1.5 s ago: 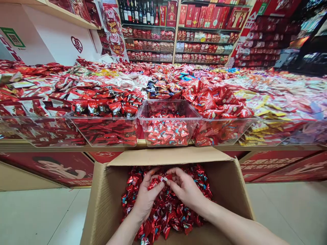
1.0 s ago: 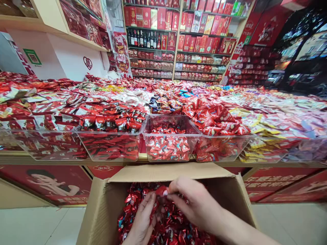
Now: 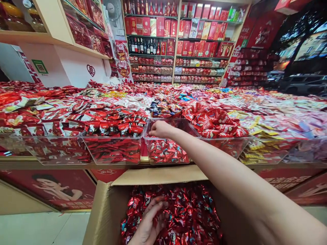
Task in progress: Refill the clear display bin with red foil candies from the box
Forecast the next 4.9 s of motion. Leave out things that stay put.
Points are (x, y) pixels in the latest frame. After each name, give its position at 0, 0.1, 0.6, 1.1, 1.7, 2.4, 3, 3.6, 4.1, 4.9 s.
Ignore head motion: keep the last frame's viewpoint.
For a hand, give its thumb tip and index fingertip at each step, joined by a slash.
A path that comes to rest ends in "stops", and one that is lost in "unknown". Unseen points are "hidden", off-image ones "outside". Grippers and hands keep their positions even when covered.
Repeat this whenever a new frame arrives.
red foil candy: hidden (155, 217) (162, 213) (170, 196) (169, 204) hidden hidden hidden hidden hidden
left hand: (161, 203)/(162, 198) (159, 202)/(160, 196) (162, 200)/(167, 195) (168, 207)/(167, 196) (163, 201)/(164, 196) (164, 205)/(165, 201) (165, 206)/(165, 202) (166, 208)/(165, 203) (166, 208)/(165, 205) (164, 204)/(165, 202)
right hand: (149, 134)/(152, 136) (148, 125)/(149, 129) (171, 217)/(165, 208) (170, 201)/(169, 196) (174, 206)/(170, 206) (162, 144)/(164, 139) (164, 155)/(166, 149) (162, 149)/(164, 147) (163, 146)/(166, 146) (161, 132)/(164, 131)

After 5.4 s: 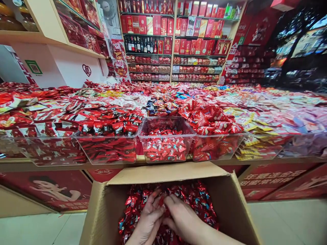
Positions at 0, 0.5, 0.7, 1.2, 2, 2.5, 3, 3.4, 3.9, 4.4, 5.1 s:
red foil candy: (161, 201) (163, 197) (163, 196) (166, 196) (162, 133) hidden hidden hidden hidden hidden hidden
left hand: (164, 207)/(161, 190) (157, 196)/(157, 190) (157, 196)/(157, 188) (163, 203)/(160, 196) (168, 216)/(170, 215) (168, 215)/(170, 215) outside/(174, 214) outside/(177, 221) outside/(175, 220) (172, 225)/(176, 218) (159, 197)/(163, 197)
right hand: (167, 222)/(164, 211) (167, 203)/(164, 199) (173, 205)/(164, 199) (168, 201)/(165, 192) (168, 137)/(161, 135) (170, 142)/(168, 141) (163, 139)/(164, 138) (162, 137)/(163, 136) (161, 137)/(162, 135) (162, 137)/(162, 135) (161, 214)/(157, 216)

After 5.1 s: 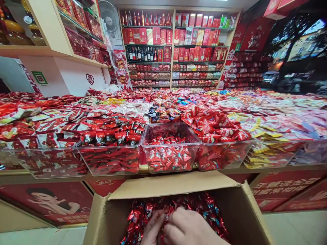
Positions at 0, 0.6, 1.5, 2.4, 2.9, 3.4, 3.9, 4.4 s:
red foil candy: hidden (171, 221) (176, 211) (175, 132) (171, 138) hidden hidden hidden
red foil candy: hidden hidden (167, 216) (165, 213) (164, 213) (169, 217) (174, 222) (167, 215)
left hand: (164, 211)/(168, 211) (167, 213)/(169, 212) (172, 217)/(173, 211) (170, 222)/(169, 215) (171, 221)/(170, 215) unknown
right hand: (169, 233)/(164, 235) (178, 224)/(172, 219) (179, 217)/(177, 203) (179, 130)/(174, 130) (172, 141)/(172, 142) outside/(166, 236) (176, 221)/(177, 218) (174, 239)/(168, 227)

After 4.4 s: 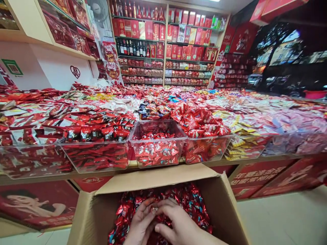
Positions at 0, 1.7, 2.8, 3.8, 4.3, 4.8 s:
red foil candy: (154, 209) (204, 164) (165, 132) hidden hidden hidden
left hand: (156, 211)/(153, 200) (153, 234)/(162, 212) (154, 234)/(162, 212) unknown
right hand: (159, 230)/(154, 219) (206, 169)/(212, 155) (171, 132)/(165, 129) unknown

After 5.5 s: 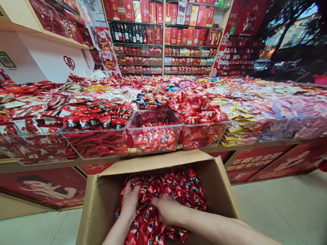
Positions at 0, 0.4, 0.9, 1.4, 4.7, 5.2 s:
left hand: (141, 185)/(139, 180) (148, 184)/(152, 180) (147, 185)/(144, 176) (151, 187)/(149, 186) unknown
right hand: (161, 215)/(153, 206) (152, 193)/(151, 183) (155, 195)/(154, 187) (154, 184)/(153, 178) unknown

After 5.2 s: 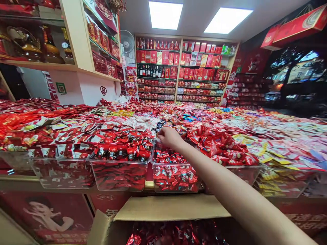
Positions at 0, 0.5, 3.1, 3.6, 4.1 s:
right hand: (161, 141)/(161, 141) outside (167, 145)/(170, 146) outside outside

